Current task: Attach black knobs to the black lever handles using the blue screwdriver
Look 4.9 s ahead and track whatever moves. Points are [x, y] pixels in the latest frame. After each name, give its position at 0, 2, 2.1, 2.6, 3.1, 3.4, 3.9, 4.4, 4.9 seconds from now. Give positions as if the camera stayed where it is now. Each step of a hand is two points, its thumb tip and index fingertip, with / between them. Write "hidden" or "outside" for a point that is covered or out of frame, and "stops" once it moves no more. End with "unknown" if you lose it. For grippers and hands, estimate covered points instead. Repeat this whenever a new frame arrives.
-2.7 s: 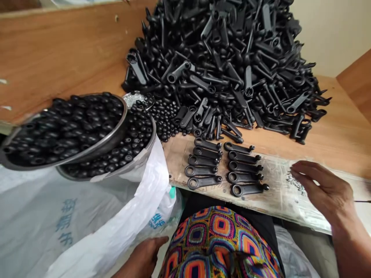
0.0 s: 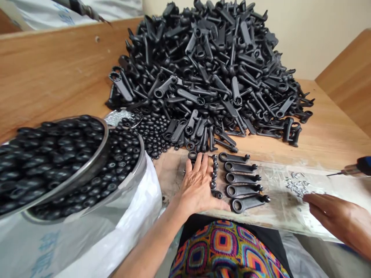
blue electric screwdriver: [364, 165] hidden outside [333, 109] [286, 97] [279, 101] [276, 103] [267, 117] [265, 121]
left hand: [230, 209]/[211, 161] [226, 204]/[211, 160] [227, 206]/[210, 160] [231, 207]/[211, 159] [231, 205]/[212, 159] [230, 203]/[213, 160] stops

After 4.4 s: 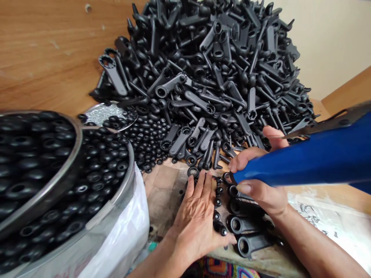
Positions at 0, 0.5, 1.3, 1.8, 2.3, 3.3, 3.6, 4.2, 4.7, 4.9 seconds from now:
blue electric screwdriver: [313, 158] [311, 165] [334, 156] [340, 166] [334, 166] [326, 185] [353, 186] [340, 188] [327, 199] [320, 197]
left hand: [237, 241]/[219, 183] [238, 242]/[217, 183] [237, 242]/[218, 181] [239, 243]/[218, 180] [238, 242]/[217, 180] [236, 238]/[220, 185] [238, 239]/[218, 181] [238, 238]/[221, 185] [238, 240]/[223, 188] [237, 239]/[223, 189]
right hand: [237, 182]/[252, 149] [229, 190]/[244, 155] [251, 195]/[253, 157] [257, 202]/[271, 138] [251, 203]/[264, 141] [234, 214]/[243, 182] [267, 226]/[268, 168] [249, 230]/[263, 148] [239, 227]/[261, 159] [236, 230]/[253, 167]

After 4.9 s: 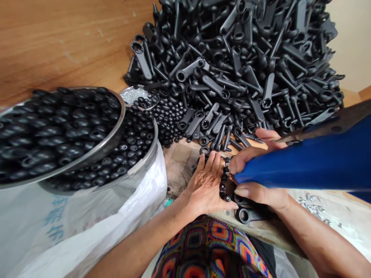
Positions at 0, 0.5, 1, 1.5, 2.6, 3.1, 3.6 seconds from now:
blue electric screwdriver: [313, 161] [335, 163] [319, 185] [320, 176] [305, 180] [335, 192] hidden
left hand: [237, 208]/[230, 168] [238, 210]/[227, 162] [240, 207]/[224, 162] [240, 207]/[227, 162] [234, 197]/[225, 163] [230, 193]/[226, 164] [240, 204]/[229, 165]
right hand: [236, 188]/[258, 137] [240, 195]/[245, 174] [275, 216]/[267, 176] [251, 206]/[254, 165] [231, 211]/[234, 187] unknown

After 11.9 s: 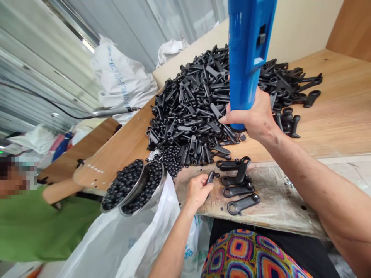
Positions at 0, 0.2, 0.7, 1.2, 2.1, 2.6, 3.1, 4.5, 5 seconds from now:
blue electric screwdriver: [248, 54] [245, 55] [246, 52] [240, 49] [245, 52] [264, 50] [261, 62] [236, 98] [240, 89]
black lever handle with knob: [210, 180] [206, 185] [235, 169] [235, 159] [118, 217] hidden hidden hidden hidden
black lever handle with knob: [242, 170] [242, 170] [240, 165] [236, 162] [136, 191] hidden hidden hidden hidden
left hand: [212, 185]/[212, 183] [210, 185]/[210, 181] [238, 175]/[236, 168] [242, 166]/[238, 163] [141, 202]/[137, 191] unknown
right hand: [222, 118]/[229, 93] [222, 119]/[229, 100] [227, 113]/[233, 92] [229, 110]/[233, 80] [224, 115]/[233, 99] [234, 106]/[243, 89] [236, 98]/[248, 82] [221, 111]/[237, 102] [225, 110]/[234, 92]

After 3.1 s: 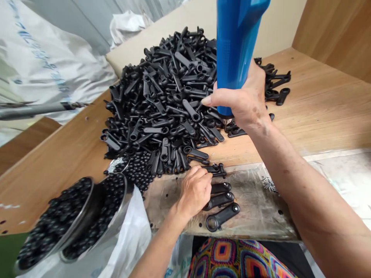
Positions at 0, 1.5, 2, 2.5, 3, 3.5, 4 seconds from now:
blue electric screwdriver: [237, 46] [207, 98] [210, 85] [207, 80] [227, 30] [220, 44] [215, 47]
left hand: [208, 180]/[214, 180] [180, 202]/[190, 204] [177, 185]/[178, 177] [171, 188]/[174, 183] [196, 160]/[199, 158] [212, 154]/[215, 157] [210, 156]/[212, 161]
right hand: [207, 97]/[221, 75] [190, 114]/[210, 103] [194, 113]/[204, 89] [192, 117]/[204, 95] [199, 109]/[207, 82] [202, 105]/[207, 68] [200, 107]/[203, 76]

